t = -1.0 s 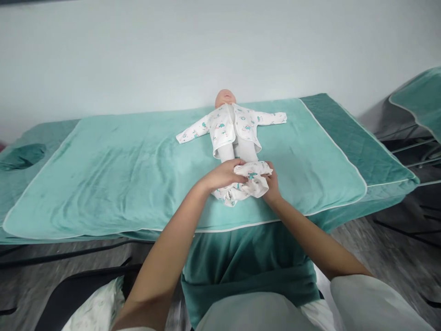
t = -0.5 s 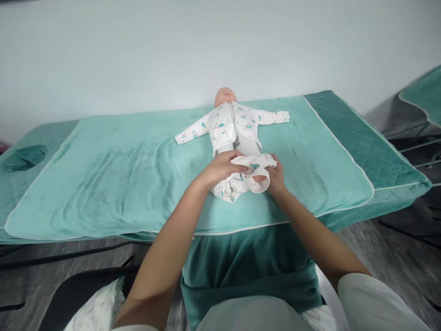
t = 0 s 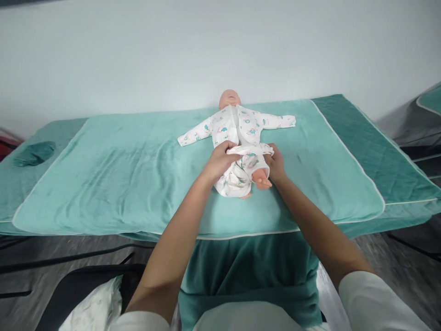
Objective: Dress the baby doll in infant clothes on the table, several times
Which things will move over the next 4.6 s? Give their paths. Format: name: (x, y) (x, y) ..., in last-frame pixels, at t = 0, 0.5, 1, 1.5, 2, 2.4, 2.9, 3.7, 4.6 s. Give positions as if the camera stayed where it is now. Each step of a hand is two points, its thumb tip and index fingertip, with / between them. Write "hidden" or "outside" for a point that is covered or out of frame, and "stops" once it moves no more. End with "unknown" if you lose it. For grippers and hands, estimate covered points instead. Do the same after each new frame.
white printed baby pants: (241, 169) (238, 165) stops
left hand: (243, 156)/(238, 152) (234, 144)/(230, 146) (238, 155)/(234, 151) (228, 139)/(227, 142) (229, 140)/(232, 142) (239, 150)/(239, 153) (232, 136)/(233, 138) (229, 146)/(228, 142) (235, 150)/(235, 154)
right hand: (263, 153)/(264, 155) (240, 151)/(238, 150) (240, 141)/(243, 143) (240, 166)/(233, 159) (234, 154)/(229, 149) (235, 145)/(232, 148) (235, 162)/(230, 157) (237, 158)/(232, 155) (235, 151)/(231, 150)

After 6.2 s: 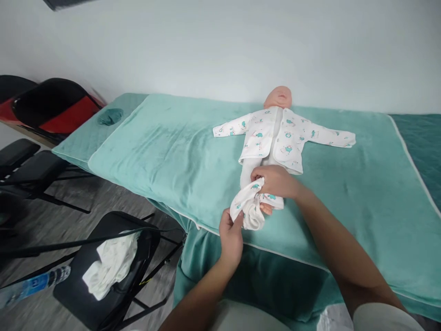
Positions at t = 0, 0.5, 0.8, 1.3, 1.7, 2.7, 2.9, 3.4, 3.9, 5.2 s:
white printed baby pants: (251, 201) (251, 195) (254, 189) (253, 181) (255, 177) (261, 174) stops
white printed baby jacket: (275, 136) (275, 136) (275, 136) (275, 136) (275, 136) (275, 130) (276, 127) (275, 130) stops
baby doll: (271, 149) (271, 149) (271, 149) (271, 149) (271, 149) (269, 145) (271, 140) stops
left hand: (242, 210)/(242, 210) (247, 198)/(244, 192) (246, 188)/(237, 183) (240, 167)/(240, 160) (240, 162)/(241, 160) (255, 130)/(258, 134) (257, 126)/(259, 128) (245, 122)/(249, 124) (218, 125)/(209, 123) (249, 133)/(249, 124)
right hand: (255, 188)/(254, 184) (256, 181)/(258, 179) (256, 179)/(259, 178) (255, 177)/(261, 175) (261, 164)/(263, 160) (291, 139)/(291, 139) (291, 131)/(291, 130) (311, 128)/(306, 130) (350, 143)/(351, 140) (331, 152)/(335, 146)

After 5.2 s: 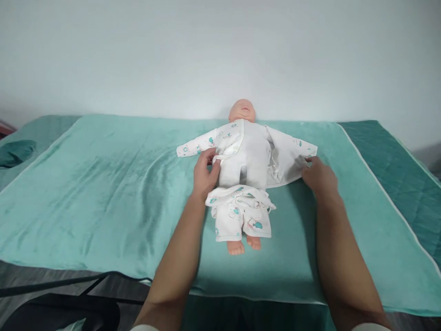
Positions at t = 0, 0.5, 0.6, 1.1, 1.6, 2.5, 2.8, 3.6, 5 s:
white printed baby pants: (242, 211) (242, 211) (242, 211) (242, 211) (242, 211) (241, 209) (242, 218) (241, 207) (242, 196)
left hand: (218, 161)/(216, 150) (186, 155)/(193, 152) (182, 158)/(188, 154) (190, 168)/(182, 163) (213, 168)/(210, 165) (225, 179)/(223, 181) (229, 203)/(228, 195) (228, 186)/(221, 185) (220, 171)/(217, 172)
right hand: (305, 167)/(306, 160) (274, 168)/(272, 157) (276, 167)/(276, 161) (277, 164)/(276, 164) (275, 163)/(275, 160) (255, 188)/(259, 194) (262, 213)/(257, 200) (257, 197)/(255, 193) (267, 162)/(269, 161)

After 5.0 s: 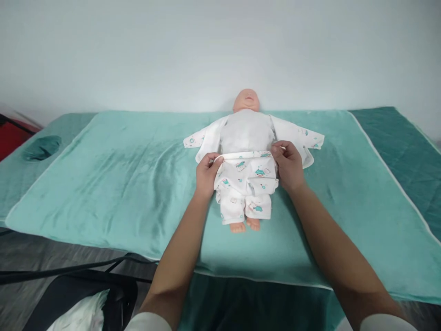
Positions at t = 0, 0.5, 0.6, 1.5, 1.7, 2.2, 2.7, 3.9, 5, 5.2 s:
white printed baby pants: (245, 184) (245, 187) (245, 186) (247, 185) (247, 186) (247, 185) (247, 186) (249, 178) (248, 175) (248, 175)
left hand: (224, 159)/(221, 160) (225, 164)/(224, 156) (225, 165)/(224, 153) (224, 162)/(225, 152) (225, 162)/(225, 152) (224, 161)/(225, 153) (226, 162)/(223, 149) (231, 144)/(228, 144) (224, 144)/(232, 143) (228, 151)/(233, 142)
right hand: (270, 149)/(272, 149) (265, 178)/(265, 167) (264, 178)/(264, 168) (266, 163)/(272, 169) (266, 169)/(270, 169) (268, 166)/(269, 162) (263, 164)/(270, 150) (263, 147)/(267, 144) (260, 144)/(262, 141) (260, 145)/(260, 142)

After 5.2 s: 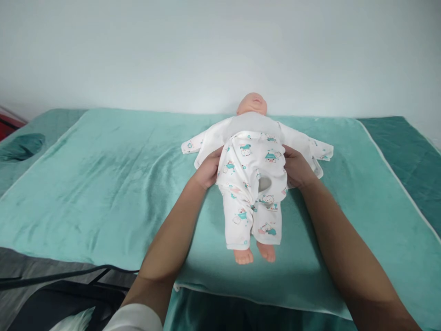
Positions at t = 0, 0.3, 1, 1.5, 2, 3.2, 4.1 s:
left hand: (233, 160)/(237, 150) (239, 162)/(241, 152) (238, 156)/(240, 150) (239, 155)/(239, 152) (225, 156)/(226, 149) (235, 147)/(236, 146) (239, 128)/(235, 132)
right hand: (269, 156)/(268, 151) (272, 155)/(269, 151) (270, 156)/(268, 155) (275, 156)/(268, 155) (276, 156)/(275, 151) (267, 156)/(273, 150) (262, 130)/(262, 137)

